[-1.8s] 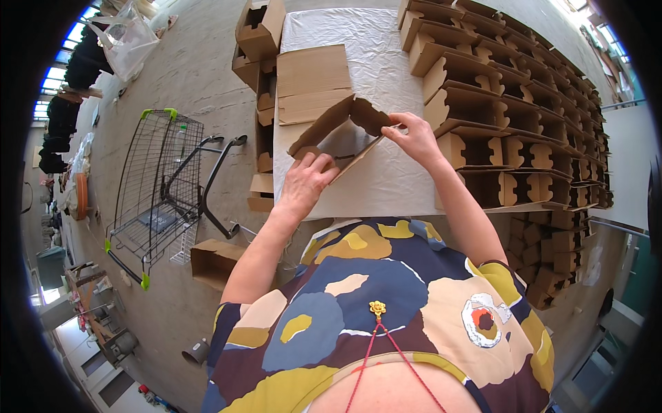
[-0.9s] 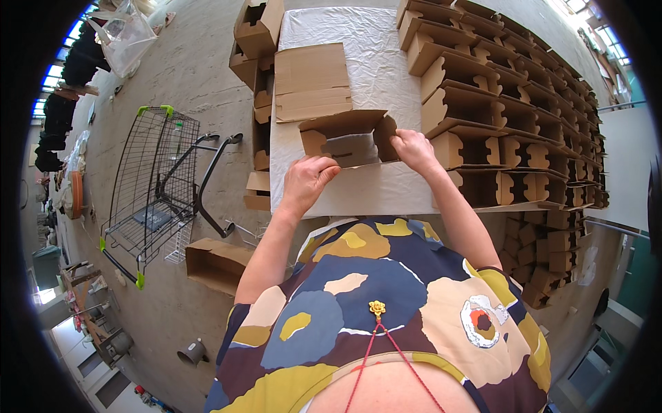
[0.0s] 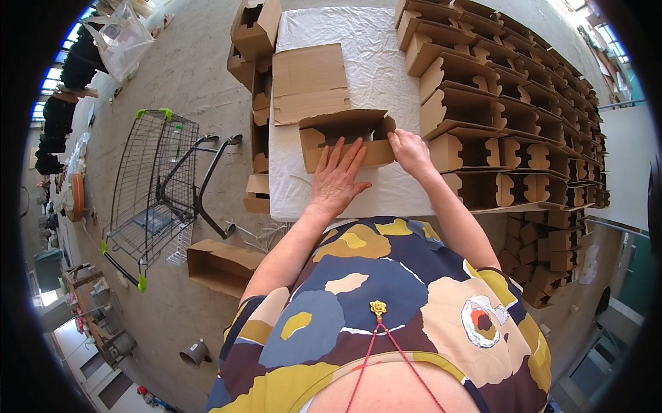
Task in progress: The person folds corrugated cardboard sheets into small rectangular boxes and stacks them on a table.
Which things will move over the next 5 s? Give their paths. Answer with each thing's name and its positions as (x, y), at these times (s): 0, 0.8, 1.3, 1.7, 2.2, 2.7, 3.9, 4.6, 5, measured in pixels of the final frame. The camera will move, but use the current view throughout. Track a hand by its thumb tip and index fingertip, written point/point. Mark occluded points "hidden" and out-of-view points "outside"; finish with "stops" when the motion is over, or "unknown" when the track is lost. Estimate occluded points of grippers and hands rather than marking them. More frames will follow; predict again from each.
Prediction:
left hand: (361, 177)/(365, 147) (330, 164)/(353, 160) (332, 168)/(348, 159) (368, 191)/(366, 173) (357, 176)/(359, 158) (353, 183)/(367, 165) (330, 187)/(324, 174) (327, 169)/(292, 141) (320, 151)/(292, 129)
right hand: (391, 132)/(393, 137) (380, 147)/(381, 139) (384, 158)/(388, 158) (378, 158)/(381, 155) (378, 160)/(381, 158) (370, 161)/(377, 147) (381, 157)/(385, 152) (375, 151)/(385, 121) (367, 126)/(374, 105)

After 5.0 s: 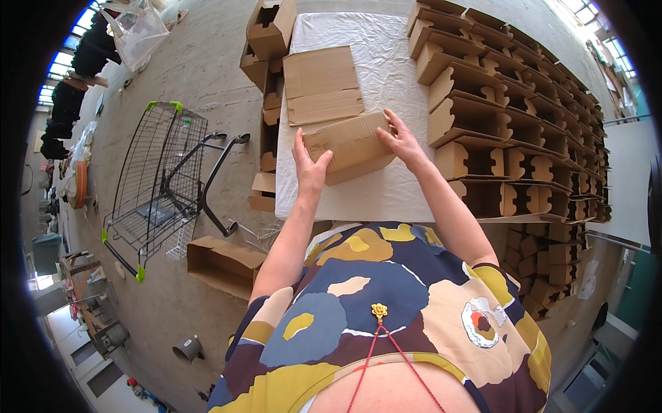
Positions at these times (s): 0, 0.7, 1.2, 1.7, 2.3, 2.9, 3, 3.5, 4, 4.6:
brown cardboard box: (349, 148) (357, 151) (355, 148) (356, 165) (348, 172) stops
left hand: (329, 152)/(302, 129) (336, 143)/(324, 129) (334, 139)/(321, 121) (367, 183)/(369, 167) (359, 205)/(356, 187) (358, 204)/(354, 189) (358, 205)/(354, 188) (362, 198)/(352, 187) (362, 198)/(357, 183) (362, 194)/(366, 185)
right hand: (376, 130)/(384, 110) (380, 129)/(389, 114) (378, 126)/(386, 114) (401, 144)/(400, 140) (378, 195)/(369, 189) (370, 200)/(359, 196) (370, 202)/(359, 197) (377, 202)/(372, 195) (377, 208)/(375, 200) (378, 205)/(380, 193)

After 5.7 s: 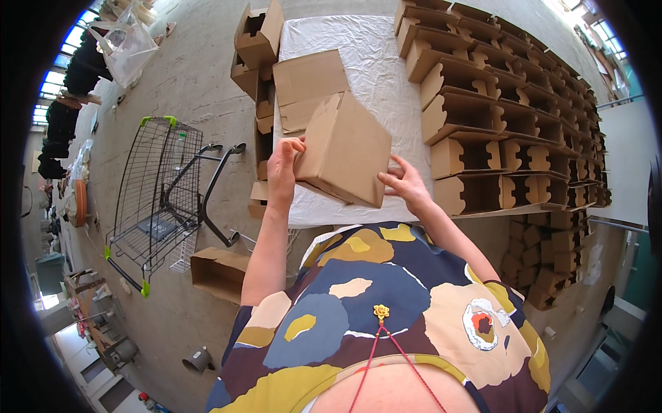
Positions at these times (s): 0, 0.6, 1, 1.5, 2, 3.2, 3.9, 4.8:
brown cardboard box: (342, 150) (352, 170) (346, 146) (365, 143) (376, 80) (369, 16) stops
foldable cardboard box blank: (311, 87) (311, 87) (311, 87) (311, 87) (311, 87) (311, 87) (318, 98) (343, 112)
left hand: (285, 144)/(303, 149) (300, 163)/(312, 153) (321, 159)/(305, 143) (330, 151)/(321, 139) (328, 155)/(316, 145) (336, 159)/(323, 145) (314, 147)/(313, 142) (329, 129)/(330, 119)
right hand: (381, 172)/(386, 160) (398, 161)/(392, 153) (377, 153)/(381, 140) (399, 146)/(394, 144) (415, 77)/(408, 80) (391, 23)/(392, 29) (352, 108)/(352, 108) (333, 122)/(351, 105)

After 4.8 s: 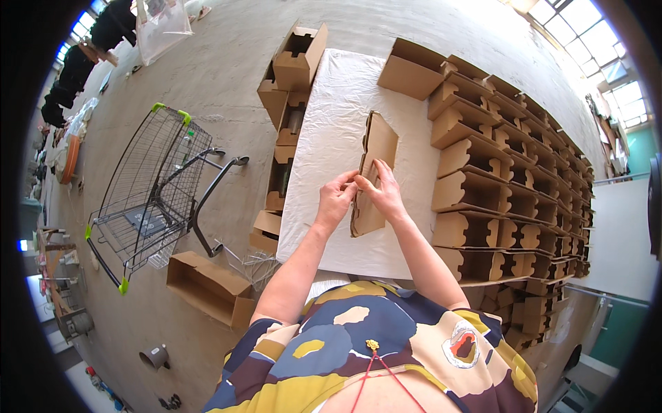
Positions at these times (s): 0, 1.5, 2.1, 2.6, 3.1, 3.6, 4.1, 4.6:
foldable cardboard box blank: (374, 172) (385, 227) (380, 234) (382, 226) (388, 238) (403, 234) (401, 227) (403, 228)
flat cardboard sheet: (368, 170) (344, 152) stops
left hand: (356, 184)/(358, 173) (378, 219)/(389, 213) (342, 249)/(345, 253) (379, 263)/(384, 264) (367, 271)/(367, 275) (366, 247)/(370, 252) (374, 276)/(380, 268) (387, 256)/(392, 253)
right hand: (360, 178)/(378, 161) (393, 221)/(391, 217) (417, 216)/(414, 215) (414, 223)/(413, 222) (407, 240)/(407, 238) (422, 238)/(423, 242) (418, 242)/(419, 243) (416, 244)/(417, 244)

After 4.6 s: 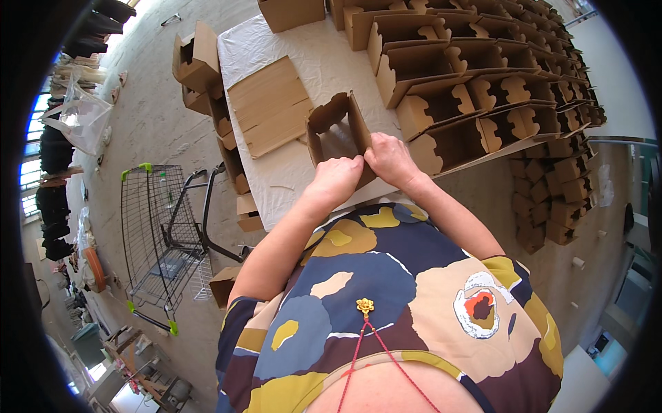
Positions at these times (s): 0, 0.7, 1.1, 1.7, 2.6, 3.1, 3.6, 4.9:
foldable cardboard box blank: (340, 139) (345, 143) (335, 149) (337, 148) (334, 152) (332, 152) (329, 156) (355, 138)
left hand: (347, 176)/(352, 170) (352, 188)/(357, 184) (327, 191)/(337, 187) (348, 184)/(335, 175) (335, 172)/(331, 172) (330, 173)/(326, 165) (319, 181)/(293, 163) (330, 123)/(332, 104)
right hand: (370, 149)/(374, 148) (366, 157)/(379, 147) (371, 117)/(374, 111) (375, 118)/(380, 120) (367, 123)/(376, 132) (365, 138)/(368, 124) (375, 141)/(372, 128) (383, 145)/(388, 144)

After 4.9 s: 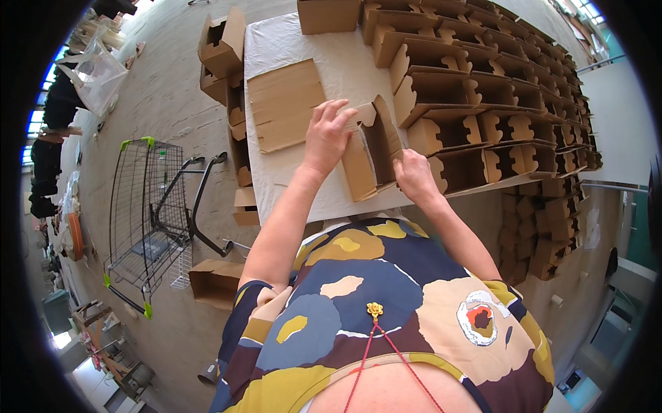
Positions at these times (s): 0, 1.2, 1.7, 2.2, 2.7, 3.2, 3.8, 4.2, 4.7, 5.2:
foldable cardboard box blank: (369, 149) (361, 145) (361, 145) (364, 142) (353, 143) (347, 156) (335, 158) (334, 155) (336, 154) (343, 161)
left hand: (347, 131)/(354, 113) (364, 184)/(363, 174) (366, 200)/(380, 179) (353, 192)/(369, 179) (358, 197)/(360, 179) (336, 195)/(336, 189) (313, 179)/(308, 175) (314, 178)/(303, 161) (324, 161)/(294, 136) (330, 162)/(312, 139)
right hand: (394, 160)/(398, 160) (384, 165)/(391, 161) (386, 163)/(392, 164) (380, 173)/(386, 173) (403, 129)/(402, 108) (392, 152)/(396, 141) (374, 167)/(379, 161) (367, 164)/(382, 128) (358, 139)/(366, 116) (363, 140)/(372, 119)

